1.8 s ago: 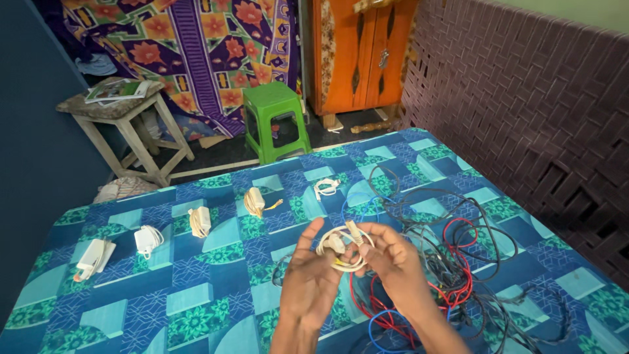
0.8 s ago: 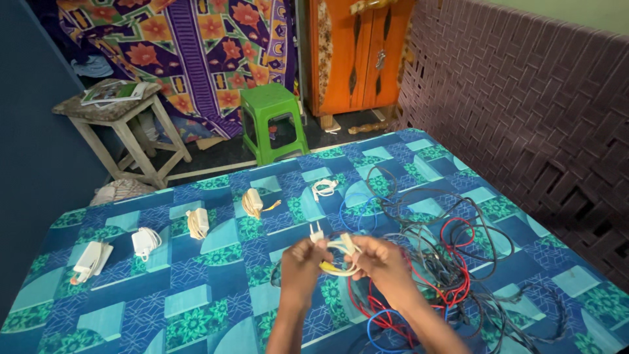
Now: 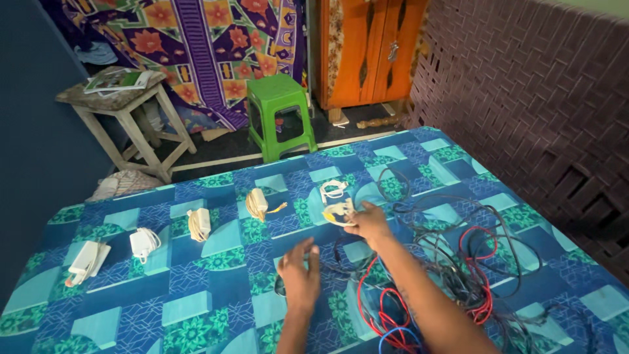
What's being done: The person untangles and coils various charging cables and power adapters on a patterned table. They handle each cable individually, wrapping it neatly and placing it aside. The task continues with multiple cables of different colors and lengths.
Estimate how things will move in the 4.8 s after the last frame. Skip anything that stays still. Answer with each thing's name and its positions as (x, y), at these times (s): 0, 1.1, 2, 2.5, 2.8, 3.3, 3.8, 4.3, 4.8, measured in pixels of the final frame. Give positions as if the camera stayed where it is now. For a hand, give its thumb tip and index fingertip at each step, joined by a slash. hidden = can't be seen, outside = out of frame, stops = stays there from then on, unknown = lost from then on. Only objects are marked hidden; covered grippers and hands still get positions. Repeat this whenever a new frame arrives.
cream cable with yellow tag: (339, 213) (382, 176) (388, 178) stops
blue cable: (395, 332) (395, 332) (395, 332) (420, 263) (467, 263) (402, 274) (354, 279) (334, 290) (349, 285)
left hand: (315, 250)/(311, 240) (326, 257)/(326, 251) (326, 259)/(329, 251) (318, 250)/(320, 238) (336, 256)/(330, 234) (305, 272)/(278, 235) (268, 256)/(277, 252) (264, 258)/(275, 251) (347, 308)/(367, 283)
right hand: (351, 212)/(362, 203) (394, 176)/(393, 174) (412, 189)/(405, 191) (438, 193)/(433, 192) (480, 183)/(482, 167) (400, 259)/(384, 234) (415, 256)/(414, 253) (396, 343)/(358, 327) (377, 255)/(356, 235)

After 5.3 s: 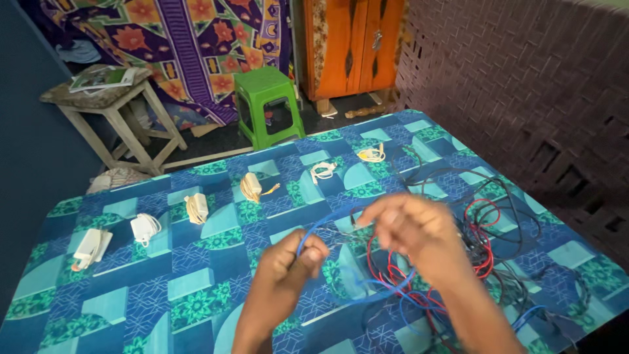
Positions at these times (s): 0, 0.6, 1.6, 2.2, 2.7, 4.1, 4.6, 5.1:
blue cable: (334, 218) (342, 200) (325, 227) (236, 239) (294, 236) (267, 233) (333, 271) (296, 234)
left hand: (320, 249)/(326, 252) (307, 255)/(327, 230) (326, 244)/(340, 246) (237, 228)/(228, 208) (294, 241)/(302, 217) (270, 236)/(279, 228) (328, 287)/(344, 290) (267, 237)/(273, 246)
right hand: (385, 214)/(367, 216) (415, 182)/(407, 177) (321, 260)/(315, 247) (291, 287)/(291, 284) (332, 232)/(323, 227) (341, 261)/(329, 254) (341, 245)/(326, 238) (314, 240)/(298, 242)

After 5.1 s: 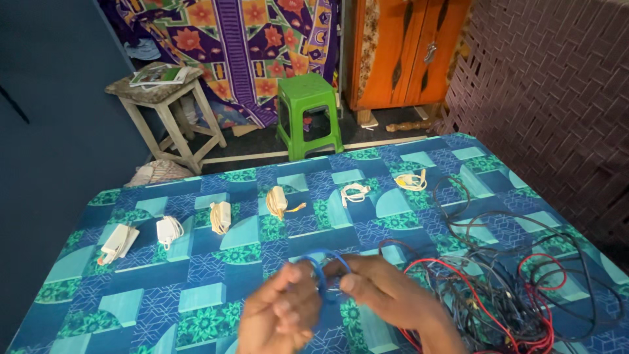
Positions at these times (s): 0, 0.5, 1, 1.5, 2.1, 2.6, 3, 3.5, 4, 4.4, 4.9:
blue cable: (320, 267) (235, 268) (317, 263) (359, 311) (264, 268) (289, 251) (368, 302) (327, 275) (316, 274) (290, 258) (200, 263)
left hand: (289, 267)/(293, 280) (198, 256)/(203, 244) (313, 256)/(331, 254) (352, 309)/(370, 327) (231, 256)/(253, 254) (302, 257)/(308, 256) (359, 288)/(388, 311) (300, 267)/(330, 285) (289, 264)/(303, 296) (257, 255)/(272, 272) (173, 273)/(169, 270)
right hand: (339, 281)/(321, 278) (336, 329)/(326, 325) outside (365, 271)/(363, 259) (335, 311)/(315, 300) (357, 317)/(360, 306) (384, 280)/(377, 276) (352, 284)/(336, 247) (372, 289)/(359, 267) (376, 281)/(369, 262) (470, 218)/(462, 213)

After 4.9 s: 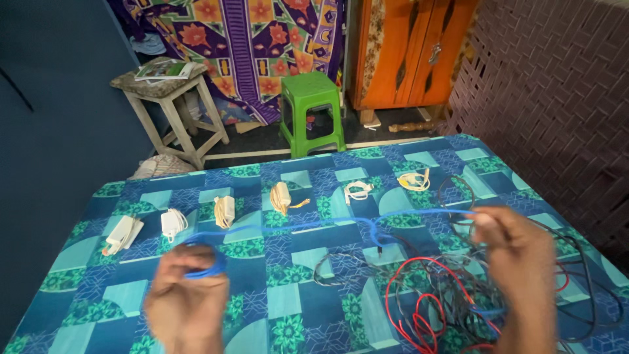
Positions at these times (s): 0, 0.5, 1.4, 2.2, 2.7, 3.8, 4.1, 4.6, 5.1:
blue cable: (204, 258) (167, 269) (252, 259) (209, 264) (304, 284) (304, 254) (324, 264) (314, 262) (325, 268)
left hand: (177, 267)/(173, 264) (133, 270)/(137, 271) (218, 250)/(237, 252) (166, 267)/(191, 262) (293, 282)/(309, 291) (315, 263)/(318, 252) (335, 284)/(339, 268) (324, 289)/(328, 270) (341, 292)/(337, 279)
right hand: (472, 216)/(464, 212) (537, 214)/(531, 208) (408, 267)/(389, 249) (389, 296)/(380, 276) (393, 248)/(389, 239) (369, 278)/(360, 268) (401, 246)/(389, 236) (377, 272)/(370, 268) (365, 262)/(371, 261)

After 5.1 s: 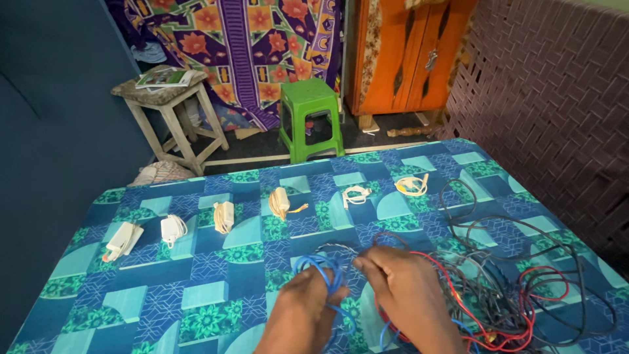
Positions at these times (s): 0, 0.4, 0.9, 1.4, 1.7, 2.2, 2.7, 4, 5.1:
blue cable: (320, 271) (309, 288) (310, 290) (305, 282) (307, 283) (273, 258) (326, 279) (272, 266) (292, 262)
left hand: (337, 295)/(332, 282) (312, 313)/(319, 307) (287, 279)/(305, 302) (279, 258)/(294, 275) (275, 260)/(295, 275) (275, 255)/(281, 255) (336, 297)/(344, 293) (231, 255)/(246, 254) (311, 289)/(311, 254)
right hand: (360, 265)/(366, 264) (481, 216)/(479, 217) (432, 231)/(434, 222) (343, 290)/(335, 255) (351, 279)/(331, 260) (333, 325)/(315, 281) (380, 301)/(348, 271) (338, 271)/(340, 251) (337, 299)/(332, 261)

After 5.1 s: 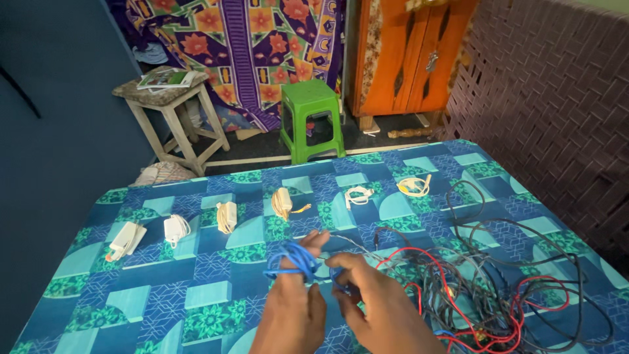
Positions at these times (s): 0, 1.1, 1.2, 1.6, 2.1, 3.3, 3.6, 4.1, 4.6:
blue cable: (294, 262) (316, 270) (322, 276) (292, 263) (259, 252) (333, 269) (275, 246) (334, 260) (362, 294)
left hand: (312, 288)/(314, 253) (338, 302)/(330, 279) (346, 316)/(336, 295) (337, 290)/(314, 273) (302, 255)/(285, 251) (335, 290)/(342, 277) (286, 258)/(284, 239) (352, 282)/(349, 262) (372, 312)/(367, 291)
right hand: (339, 299)/(334, 261) (355, 285)/(357, 281) (361, 287)/(361, 285) (335, 277)/(329, 278) (335, 297)/(335, 293) (344, 287)/(343, 283) (339, 312)/(329, 296) (384, 292)/(373, 288) (385, 288)/(374, 284)

